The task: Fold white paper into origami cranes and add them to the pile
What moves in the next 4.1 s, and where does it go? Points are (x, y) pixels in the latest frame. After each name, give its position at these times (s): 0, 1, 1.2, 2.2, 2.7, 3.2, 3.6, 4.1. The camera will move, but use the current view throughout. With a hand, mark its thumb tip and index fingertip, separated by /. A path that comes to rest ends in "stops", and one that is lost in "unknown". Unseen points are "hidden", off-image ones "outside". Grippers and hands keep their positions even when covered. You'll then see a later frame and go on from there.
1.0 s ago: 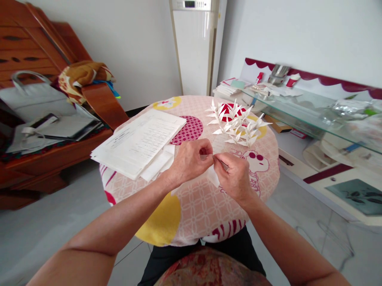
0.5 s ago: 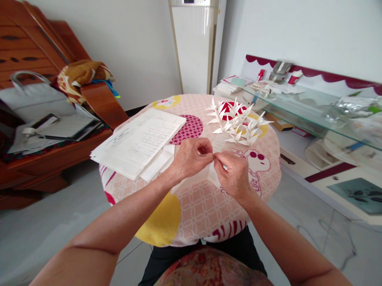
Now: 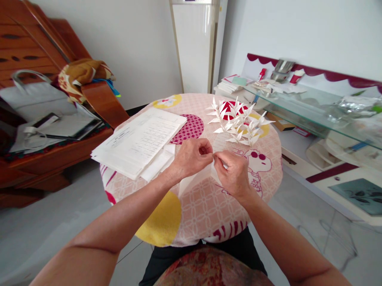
left hand: (208, 155)/(210, 157) (209, 158)/(209, 160) (214, 161)/(209, 161) (202, 165)/(207, 157) (203, 165)/(207, 157) (203, 168)/(208, 159) stops
right hand: (219, 158)/(217, 168) (218, 160)/(213, 167) (218, 159)/(213, 163) (214, 154)/(211, 158) (216, 157)/(214, 159) (218, 158)/(214, 160) (219, 160)/(216, 160) (218, 164)/(216, 163)

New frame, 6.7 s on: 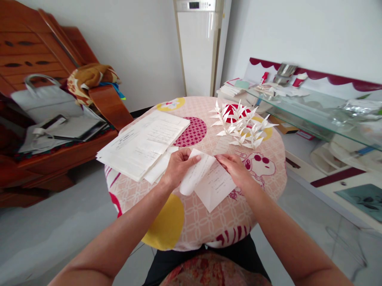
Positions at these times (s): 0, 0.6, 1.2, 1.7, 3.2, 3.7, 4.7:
white paper sheet: (210, 180) (214, 182) (204, 178) (217, 187) (222, 167) (223, 166) (209, 166)
left hand: (202, 157)/(192, 161) (207, 176)/(207, 171) (202, 159)/(201, 151) (217, 158)/(211, 155) (209, 145)/(213, 141) (205, 140)/(208, 141) (199, 146)/(202, 146)
right hand: (217, 157)/(214, 164) (217, 159)/(215, 162) (221, 153)/(219, 158) (219, 154)/(216, 158) (216, 138)/(214, 146) (215, 140)/(213, 149) (226, 150)/(227, 150)

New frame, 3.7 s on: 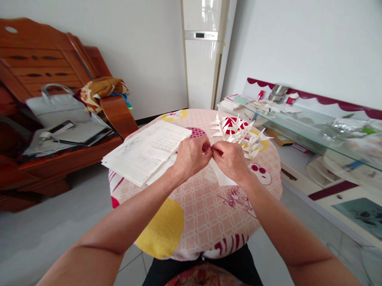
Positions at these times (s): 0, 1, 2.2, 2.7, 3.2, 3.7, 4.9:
white paper sheet: (222, 174) (209, 174) (215, 175) (219, 178) (221, 180) (227, 184) (207, 181)
white paper square with writing: hidden hidden hidden hidden hidden (201, 179) (153, 156)
left hand: (207, 149)/(209, 151) (200, 154)/(203, 155) (205, 172)/(208, 164) (210, 182)/(213, 168) (207, 176)/(211, 166) (206, 174)/(209, 165) (186, 165)/(188, 152)
right hand: (215, 150)/(213, 157) (226, 159)/(227, 159) (230, 171)/(231, 164) (231, 171)/(233, 164) (236, 180)/(231, 176) (243, 186)/(238, 184) (219, 192)/(212, 191)

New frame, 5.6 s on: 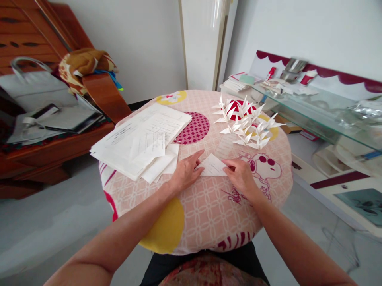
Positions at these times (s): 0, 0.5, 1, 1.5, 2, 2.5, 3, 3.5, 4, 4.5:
white paper sheet: (212, 166) (214, 167) (212, 166) (210, 167) (207, 166) (210, 158) (216, 168) (213, 166) stops
left hand: (201, 168)/(204, 152) (203, 171)/(213, 166) (200, 184)/(210, 175) (191, 188)/(192, 177) (196, 176)/(200, 160) (199, 175)/(212, 163) (200, 170)/(213, 167) (202, 175)/(207, 175) (205, 162)/(203, 165) (205, 161)/(205, 158)
right hand: (226, 168)/(220, 161) (224, 168)/(220, 169) (220, 189)/(217, 173) (226, 179)/(221, 172) (213, 174)/(211, 165) (221, 167)/(216, 167) (230, 166)/(226, 168) (225, 176)/(223, 181) (227, 170)/(221, 159) (228, 169)/(221, 166)

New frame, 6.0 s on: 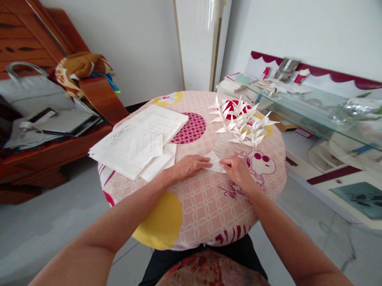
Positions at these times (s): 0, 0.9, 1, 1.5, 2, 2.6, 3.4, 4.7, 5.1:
left hand: (203, 167)/(213, 166) (206, 175)/(212, 168) (206, 175)/(212, 168) (186, 172)/(191, 171) (200, 168)/(204, 150) (201, 155)/(202, 144) (205, 176)/(214, 165) (194, 158)/(192, 145) (193, 157)/(190, 144)
right hand: (225, 164)/(220, 168) (229, 177)/(228, 180) (220, 177)/(217, 175) (215, 179)/(212, 179) (223, 171)/(221, 155) (221, 168)/(220, 168) (221, 180)/(217, 165) (222, 160)/(217, 161) (221, 159)/(218, 159)

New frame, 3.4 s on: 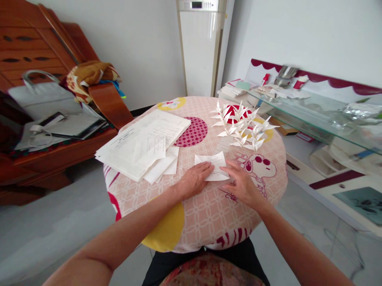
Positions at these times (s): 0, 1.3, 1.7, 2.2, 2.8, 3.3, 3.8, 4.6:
white paper sheet: (214, 166) (210, 163) (210, 163) (210, 163) (210, 163) (211, 161) (212, 162) (206, 164)
left hand: (207, 179)/(215, 168) (196, 161)/(194, 148) (195, 160)/(192, 148) (196, 161)/(192, 146) (196, 161)/(194, 147) (203, 169)/(212, 170) (196, 172)/(207, 172) (196, 169)/(197, 144)
right hand: (222, 183)/(218, 168) (223, 163)/(219, 164) (223, 162)/(219, 162) (222, 162)/(220, 160) (223, 162)/(220, 160) (221, 161)/(219, 164) (216, 177)/(216, 176) (212, 164)/(204, 155)

